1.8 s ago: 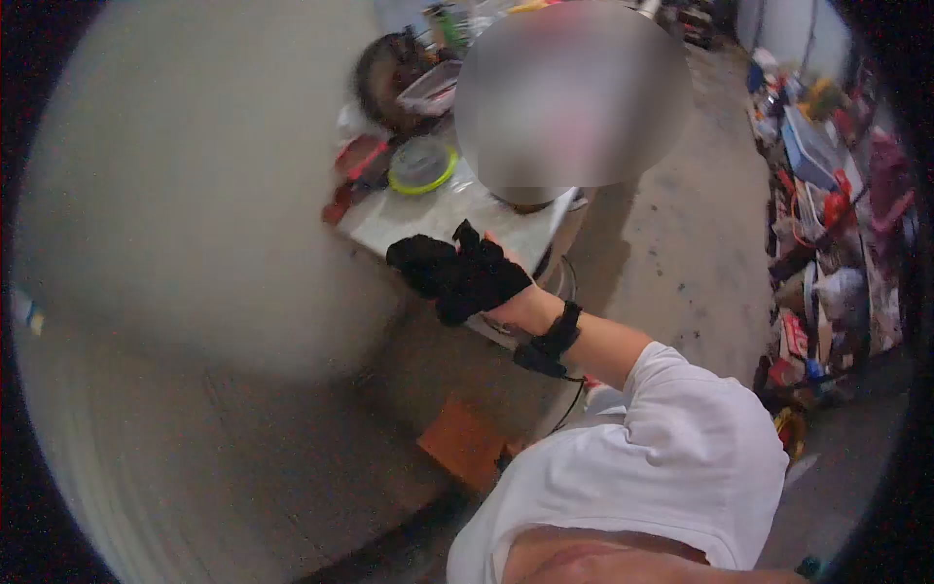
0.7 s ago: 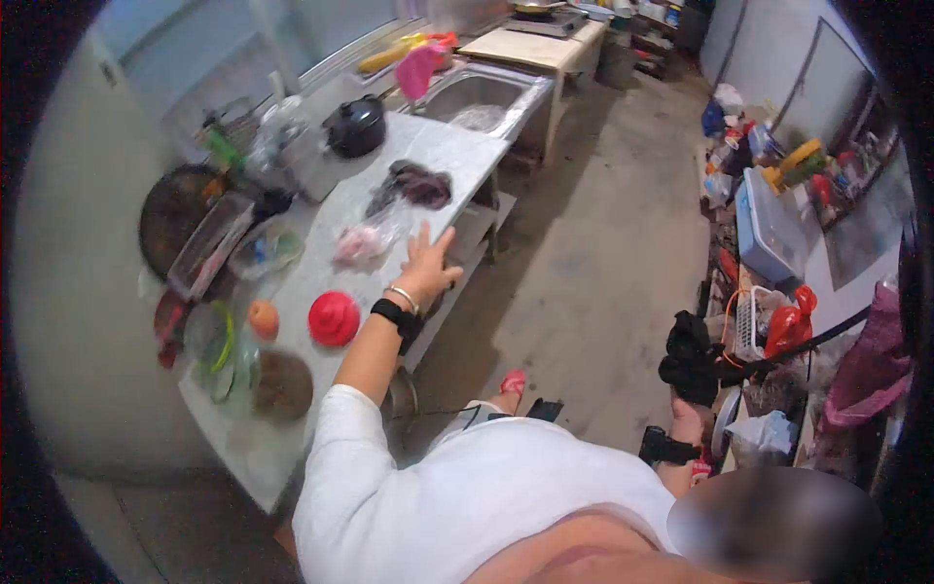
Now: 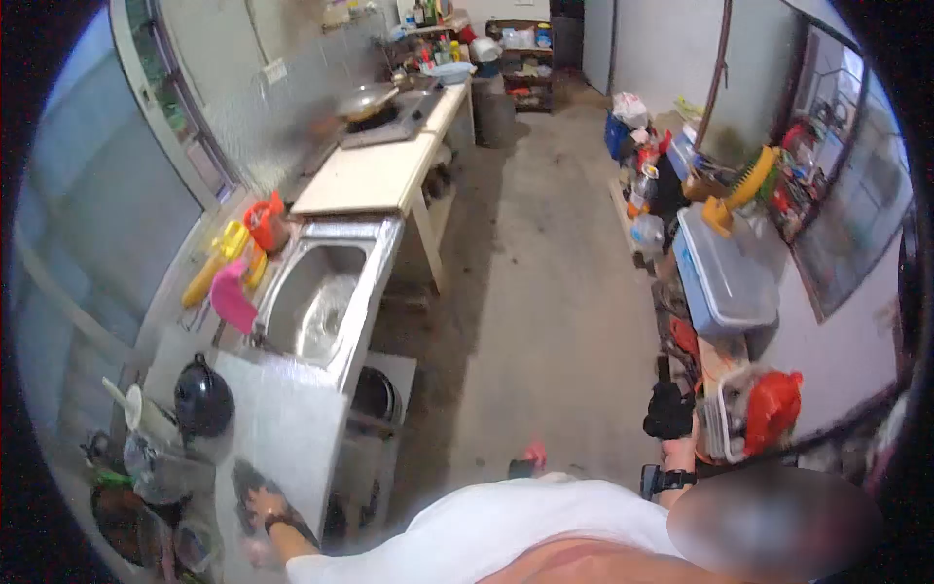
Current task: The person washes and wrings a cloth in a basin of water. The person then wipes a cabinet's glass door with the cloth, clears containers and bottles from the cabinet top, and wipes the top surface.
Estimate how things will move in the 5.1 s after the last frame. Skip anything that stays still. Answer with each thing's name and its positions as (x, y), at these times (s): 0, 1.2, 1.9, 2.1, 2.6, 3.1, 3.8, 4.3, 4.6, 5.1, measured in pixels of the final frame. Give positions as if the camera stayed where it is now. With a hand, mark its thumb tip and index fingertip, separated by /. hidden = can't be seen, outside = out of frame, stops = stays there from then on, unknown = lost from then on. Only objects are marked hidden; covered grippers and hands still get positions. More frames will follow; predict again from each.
black cloth: (668, 409) (580, 129) (456, 62) (454, 73) stops
left hand: (280, 494)/(266, 487) (499, 103)/(500, 108) (459, 71)/(457, 77) (454, 72)/(451, 79) (446, 77)/(447, 83) (461, 74)/(452, 72) (446, 66)/(446, 67) (441, 69)/(439, 74) (447, 73)/(443, 75) (444, 78)/(443, 80)
right hand: (691, 392)/(671, 384) (584, 113)/(578, 115) (462, 43)/(461, 45) (467, 52)/(468, 55) (463, 61)/(463, 68) (462, 64)/(455, 66) (448, 66)/(445, 67) stops

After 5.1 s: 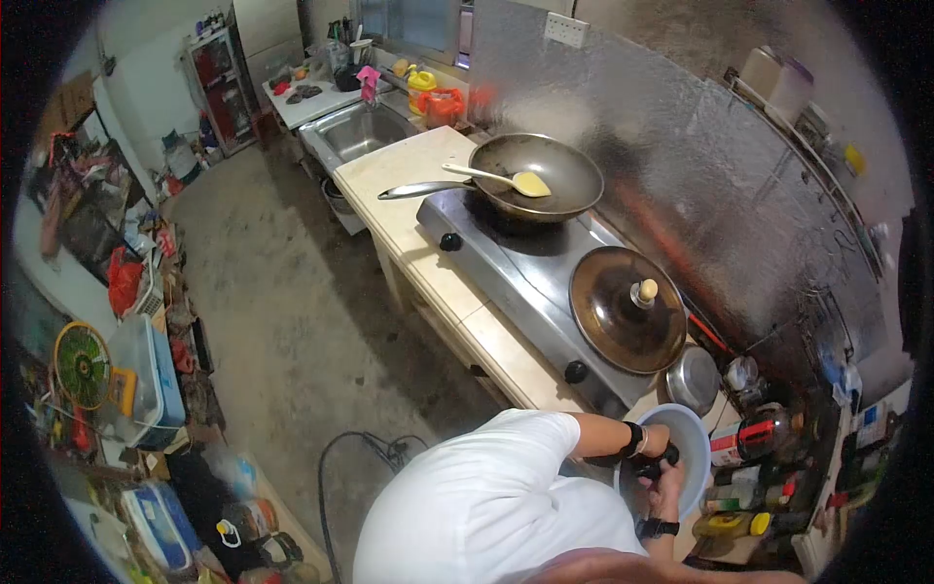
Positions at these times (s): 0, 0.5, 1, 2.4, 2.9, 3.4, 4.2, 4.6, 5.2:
black cloth: (657, 461) (656, 482) (641, 464) (639, 464) (664, 454) (660, 473) (698, 457) (667, 459) (641, 466)
left hand: (655, 455)/(653, 452) (670, 475)/(670, 472) (648, 453)/(657, 435) (619, 464)/(628, 456) (667, 454)/(668, 458) (650, 459)/(654, 453) (684, 441)/(679, 458) (670, 459)/(667, 462) (629, 476)/(650, 459)
right hand: (663, 456)/(660, 450) (677, 466)/(679, 461) (643, 482)/(650, 470) (632, 494)/(634, 479) (673, 465)/(680, 455) (679, 497)/(692, 481) (703, 463)/(717, 453) (674, 473)/(688, 459) (656, 476)/(659, 467)

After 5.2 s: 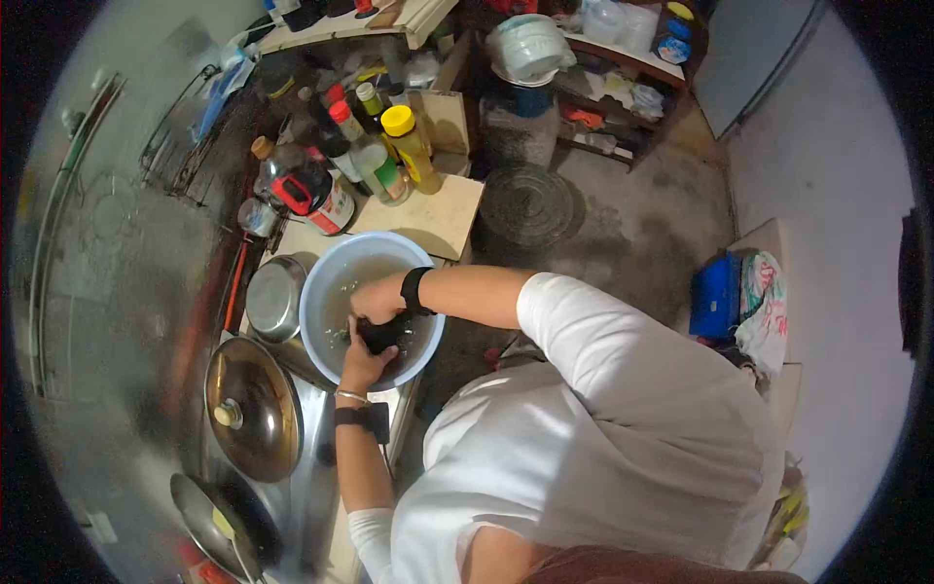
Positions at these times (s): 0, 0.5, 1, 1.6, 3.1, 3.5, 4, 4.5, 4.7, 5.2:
black cloth: (379, 333) (341, 302) (353, 315) (345, 314) outside outside outside outside outside hidden
left hand: (394, 347)/(369, 321) (328, 311)/(323, 293) (336, 299)/(325, 275) (314, 291)/(339, 291) outside outside outside outside outside unknown
right hand: (380, 316)/(371, 311) (345, 296)/(335, 296) (350, 328)/(347, 326) (379, 335)/(378, 331) outside outside outside outside outside unknown

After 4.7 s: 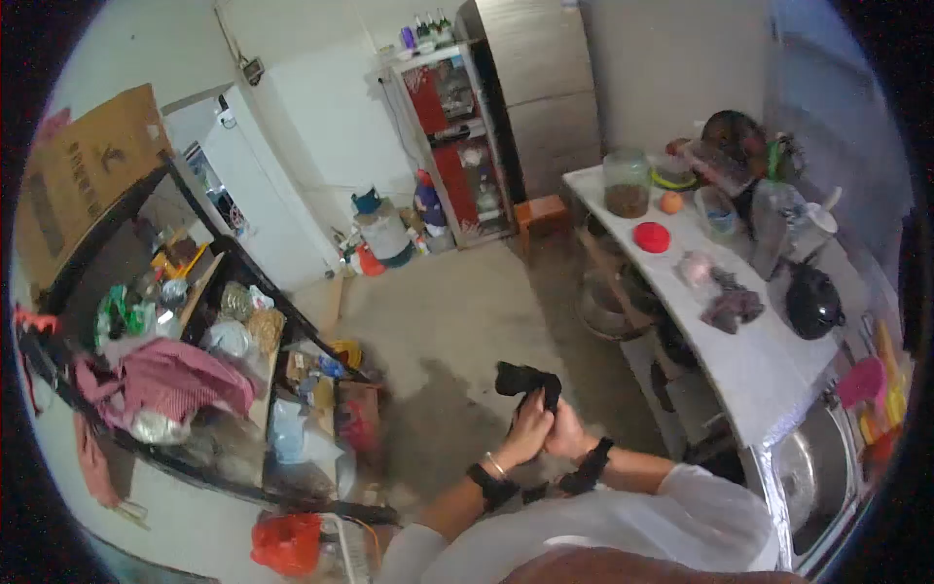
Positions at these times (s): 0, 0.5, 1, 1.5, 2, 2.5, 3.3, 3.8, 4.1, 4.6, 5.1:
black cloth: (528, 385) (477, 246) (516, 203) (535, 205) (532, 224) (521, 212) (509, 236) (511, 238) (487, 222) (501, 236) (503, 235)
small orange wooden stool: (540, 209) (540, 209) (540, 209) (540, 209) (536, 210) (473, 233) (459, 238) (454, 246) (458, 241) (461, 238) (456, 247)
left hand: (552, 406)/(544, 378) (386, 278)/(396, 282) (452, 231)/(454, 234) (503, 230)/(496, 237) (521, 214)/(525, 221) (453, 239)/(451, 242) (435, 234)/(435, 241) (431, 240)/(429, 246) (434, 236)/(435, 243) (438, 234)/(438, 241) (432, 242)/(433, 250)
right hand: (547, 385)/(526, 387) (492, 230)/(477, 234) (522, 197)/(515, 196) (544, 200)/(541, 203) (544, 216)/(543, 221) (526, 208)/(526, 212) (502, 236)/(505, 235) (499, 241)/(500, 243) (496, 230)/(497, 231) (499, 243)/(501, 242) (491, 240)/(492, 240)

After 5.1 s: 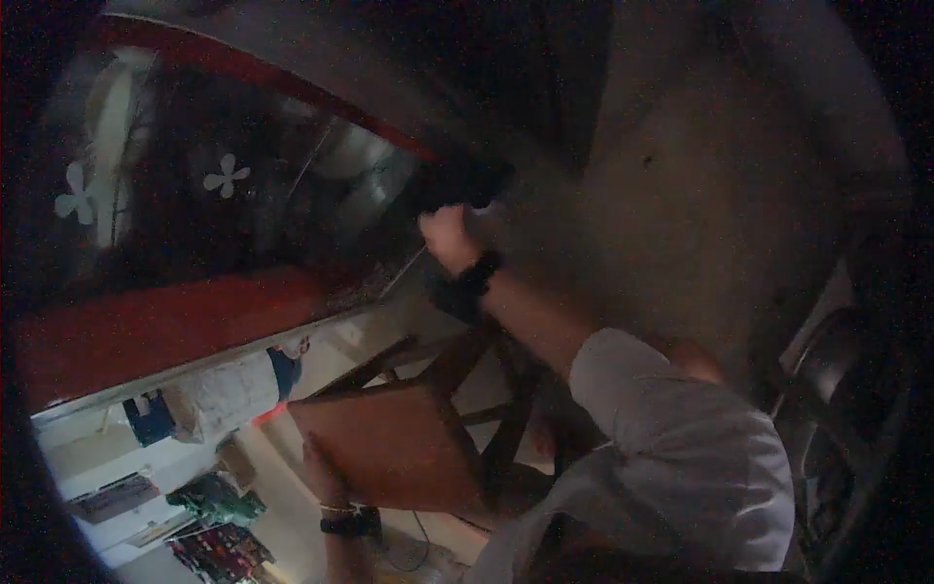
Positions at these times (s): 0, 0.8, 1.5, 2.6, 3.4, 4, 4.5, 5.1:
black cloth: (460, 184) (350, 83) (360, 111) hidden hidden (327, 164) (152, 152) (324, 115)
small orange wooden stool: (387, 445) (382, 444) (369, 439) (366, 442) (373, 424) (363, 429) (377, 417) (365, 416)
left hand: (305, 439)/(324, 429) (304, 434)/(321, 422) (300, 432)/(315, 429) (298, 434)/(317, 429) (302, 421)/(315, 428) (298, 426)/(310, 433) (314, 421)/(322, 428) (306, 426)/(318, 433)
right hand: (436, 230)/(439, 225) (340, 126)/(319, 112) (352, 122)/(369, 80) unknown

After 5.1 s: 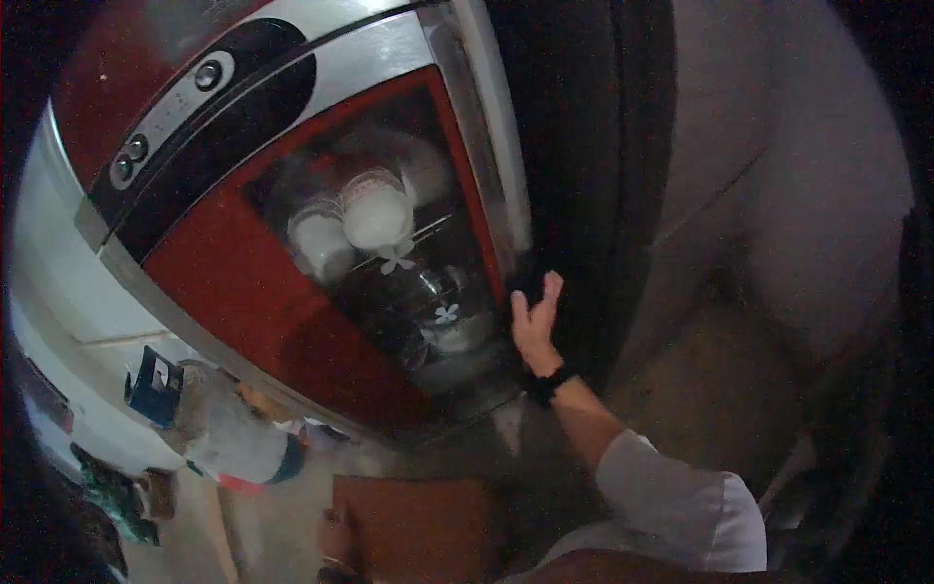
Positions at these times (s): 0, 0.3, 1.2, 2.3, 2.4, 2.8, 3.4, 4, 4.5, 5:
black cloth: (528, 285) (544, 329) (510, 403) hidden hidden hidden hidden hidden hidden hidden
small orange wooden stool: (410, 526) (403, 554) (405, 565) (448, 550) (448, 550) (448, 550) (448, 550) (448, 550) (448, 550) hidden
left hand: (341, 510)/(340, 523) (341, 513)/(354, 524) (346, 517)/(348, 530) (229, 494)/(240, 486) (157, 435)/(162, 428) unknown
right hand: (523, 306)/(546, 287) (532, 331)/(560, 316) (514, 403)/(514, 403) unknown

